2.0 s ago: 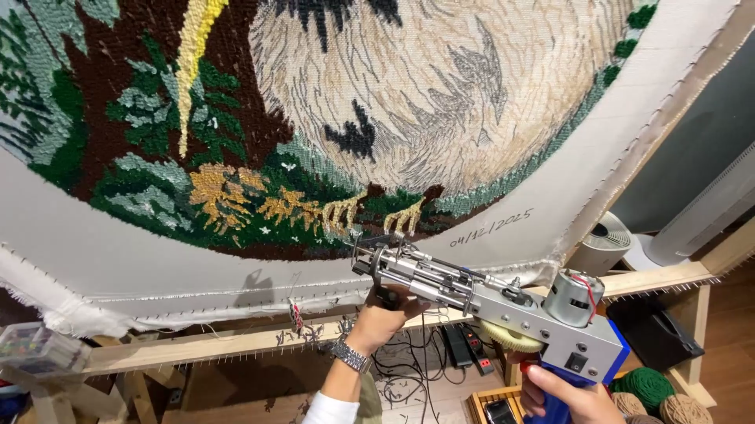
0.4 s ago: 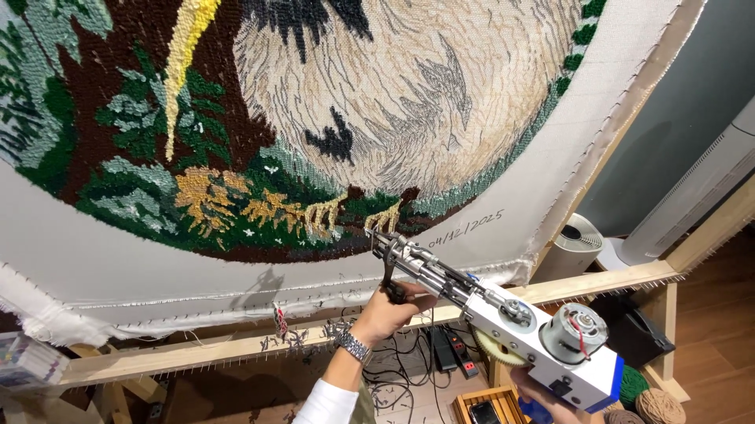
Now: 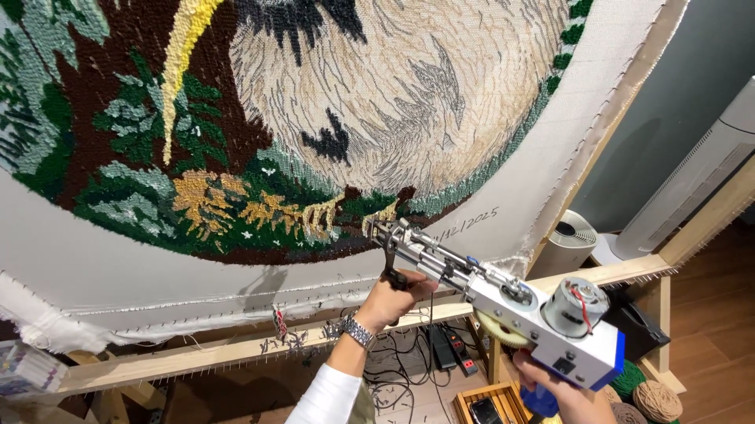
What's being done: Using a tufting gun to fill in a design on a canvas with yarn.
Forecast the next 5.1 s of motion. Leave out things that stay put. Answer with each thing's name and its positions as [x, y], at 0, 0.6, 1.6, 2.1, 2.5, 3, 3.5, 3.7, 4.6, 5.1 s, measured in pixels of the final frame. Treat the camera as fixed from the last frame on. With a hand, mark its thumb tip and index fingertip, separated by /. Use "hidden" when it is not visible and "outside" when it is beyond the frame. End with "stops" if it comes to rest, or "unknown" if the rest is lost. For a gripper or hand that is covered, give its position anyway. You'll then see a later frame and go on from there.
silver and blue tufting gun: [513, 312] [507, 266] [481, 236] [473, 224] [457, 210] [462, 201] [464, 193] [468, 184] [467, 174] [492, 198]
left hand: [434, 287]/[437, 287] [421, 254]/[428, 251] [415, 222]/[412, 228] [412, 218]/[409, 222] [408, 206]/[409, 206] [407, 202]/[411, 195] [411, 197]/[412, 194] [410, 198]/[409, 194] [389, 203]/[399, 185] [411, 216]/[428, 206]
right hand: [523, 364]/[527, 345] [514, 316]/[518, 307] [481, 282]/[488, 270] [473, 273]/[482, 256] [449, 249]/[476, 209] [459, 236]/[477, 204] [472, 231]/[486, 191] [481, 220]/[492, 193] [471, 212]/[490, 220] [508, 245]/[518, 243]

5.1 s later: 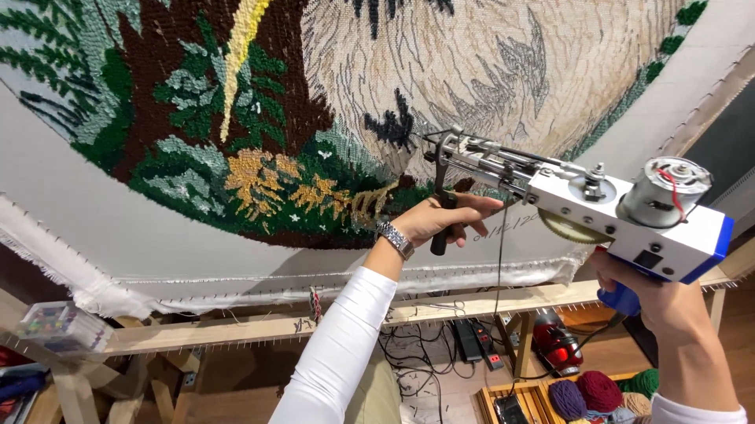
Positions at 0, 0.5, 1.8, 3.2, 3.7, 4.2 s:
silver and blue tufting gun: [580, 204] [609, 219] [619, 245] [608, 251] stops
left hand: [480, 215]/[498, 205] [498, 220]/[522, 226] [417, 150]/[410, 147] [415, 151]/[417, 154] [424, 160]/[416, 157] [421, 169]/[422, 172]
right hand: [596, 258]/[607, 257] [624, 280]/[629, 258] [631, 299]/[635, 282] [620, 307]/[628, 292] stops

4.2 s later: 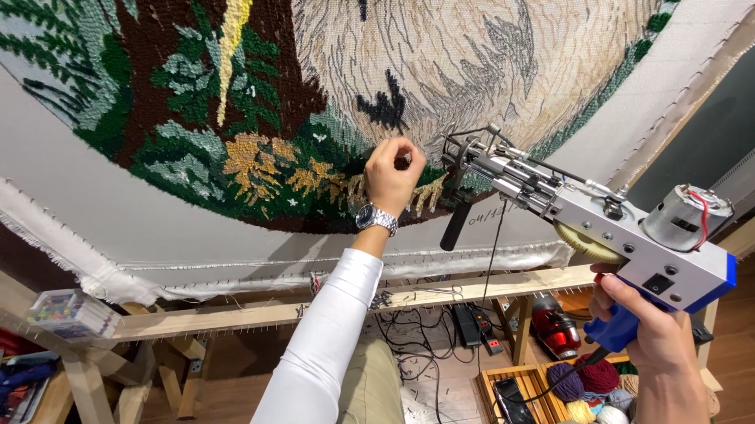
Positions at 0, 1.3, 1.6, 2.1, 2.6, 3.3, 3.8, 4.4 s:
silver and blue tufting gun: [596, 225] [592, 227] [588, 231] [601, 232] [587, 226] [573, 229] [568, 223] [558, 190]
left hand: [414, 149]/[415, 151] [415, 147]/[416, 150] [409, 127]/[409, 128] [422, 145]/[418, 148] [478, 220]/[486, 205] [474, 250]/[480, 244] [472, 240]/[477, 238] [480, 195]/[474, 195]
right hand: [607, 278]/[615, 260] [605, 282]/[612, 275] [604, 287]/[611, 283] [614, 288]/[622, 277] [600, 279]/[602, 275] [596, 284]/[600, 291] [588, 278]/[583, 288] [574, 241]/[581, 239]

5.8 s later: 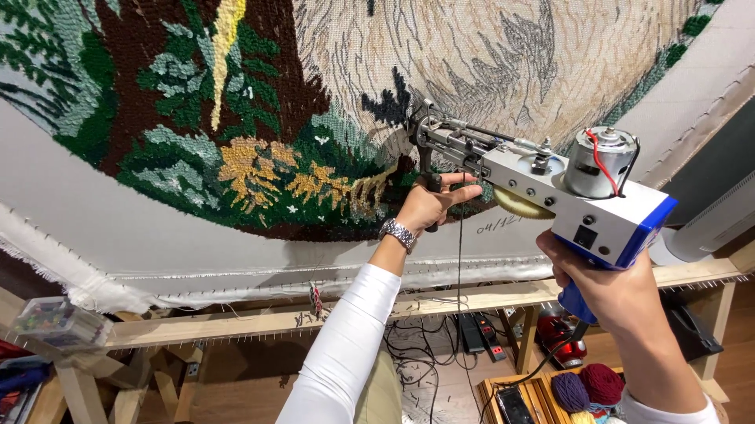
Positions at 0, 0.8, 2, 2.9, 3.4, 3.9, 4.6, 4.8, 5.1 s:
silver and blue tufting gun: [538, 186] [539, 185] [533, 189] [537, 184] [535, 177] [540, 177] [596, 223] [602, 236] [593, 240]
left hand: [477, 189]/[475, 180] [474, 184]/[470, 173] [455, 194]/[460, 183] [464, 186]/[464, 173] [460, 180]/[463, 167] [464, 170]/[466, 161] [477, 210]/[502, 199] [479, 224]/[512, 216] [482, 233]/[514, 238]
right hand: [544, 244]/[561, 248] [545, 242]/[550, 235] [533, 246]/[538, 242] [536, 246]/[546, 244] [534, 240]/[541, 240] [541, 239]/[542, 237] [605, 298]/[613, 280] [612, 301]/[615, 292] [609, 304]/[611, 310]

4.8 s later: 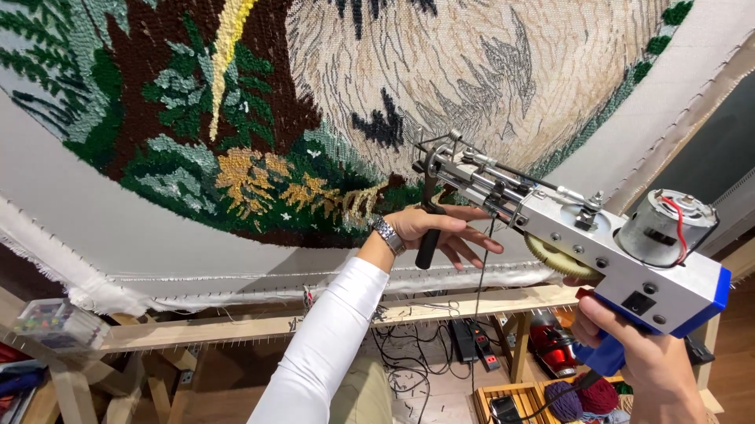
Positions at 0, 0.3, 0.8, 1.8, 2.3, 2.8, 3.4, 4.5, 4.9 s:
silver and blue tufting gun: [574, 238] [567, 242] [557, 235] [537, 211] [512, 202] [526, 190] [527, 190] [537, 176] [562, 207]
left hand: [462, 227]/[494, 219] [465, 235]/[497, 241] [462, 232]/[478, 256] [454, 200]/[479, 208] [449, 181]/[457, 180] [449, 186]/[464, 179] [448, 187]/[457, 179] [457, 169]/[445, 170] [464, 197]/[485, 196]
right hand: [584, 299]/[588, 290] [581, 302]/[584, 307] [572, 295]/[557, 290] [548, 270]/[549, 267] [522, 254]/[540, 204] [536, 239]/[548, 237] [535, 242]/[538, 236] [542, 233]/[548, 237] [576, 262]/[566, 248]

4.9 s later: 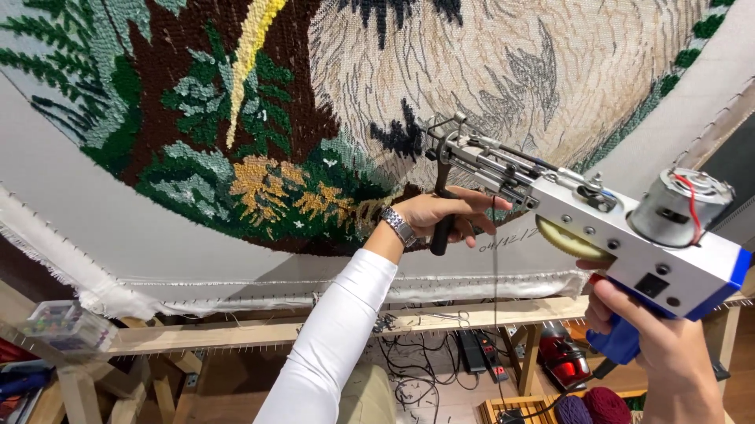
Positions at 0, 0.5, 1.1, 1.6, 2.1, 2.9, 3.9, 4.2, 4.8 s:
silver and blue tufting gun: [585, 223] [601, 246] [570, 238] [555, 229] [522, 229] [532, 215] [593, 236] [606, 254] [617, 276]
left hand: [480, 210]/[503, 208] [488, 231]/[509, 232] [471, 232]/[491, 238] [464, 224]/[489, 224] [454, 200]/[445, 208] [456, 196]/[463, 197] [484, 213]/[506, 222] [495, 226]/[515, 236] [507, 243]/[524, 255]
right hand: [601, 281]/[589, 266] [618, 309]/[620, 297] [586, 302]/[591, 292] [567, 293]/[570, 289] [517, 291]/[524, 275] [530, 271]/[539, 275] [603, 297]/[600, 283] [615, 312]/[623, 314] [630, 342]/[607, 318]

